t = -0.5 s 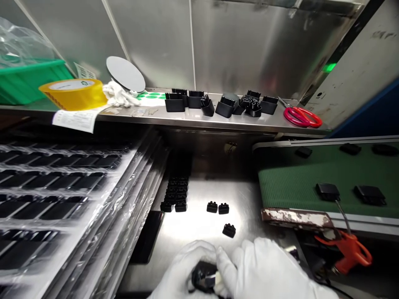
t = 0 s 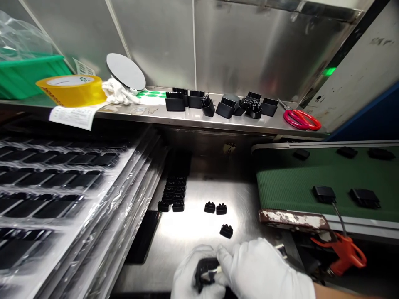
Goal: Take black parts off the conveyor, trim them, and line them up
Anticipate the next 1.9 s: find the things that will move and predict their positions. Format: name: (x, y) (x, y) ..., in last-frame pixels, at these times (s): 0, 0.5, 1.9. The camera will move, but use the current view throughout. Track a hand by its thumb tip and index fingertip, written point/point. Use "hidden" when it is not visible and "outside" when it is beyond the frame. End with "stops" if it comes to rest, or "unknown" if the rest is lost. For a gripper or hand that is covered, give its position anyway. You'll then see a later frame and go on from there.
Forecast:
black plastic housing: (206, 273) (207, 267) (213, 215)
metal trimming knife: hidden (237, 247) (249, 217)
black plastic housing: (226, 232) (226, 232) (224, 216)
left hand: (226, 284)/(222, 262) (224, 279)/(216, 278) (215, 223)/(210, 193)

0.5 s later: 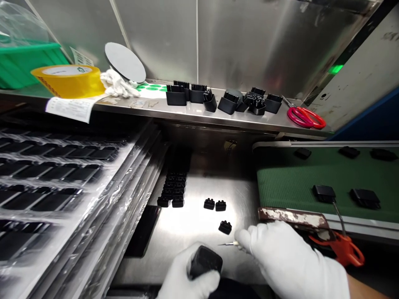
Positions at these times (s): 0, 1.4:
black plastic housing: (206, 262) (212, 212)
metal trimming knife: (237, 244) (248, 214)
black plastic housing: (225, 228) (223, 212)
left hand: (223, 275)/(215, 273) (214, 219)/(209, 190)
right hand: (255, 249)/(246, 254) (217, 224)/(226, 195)

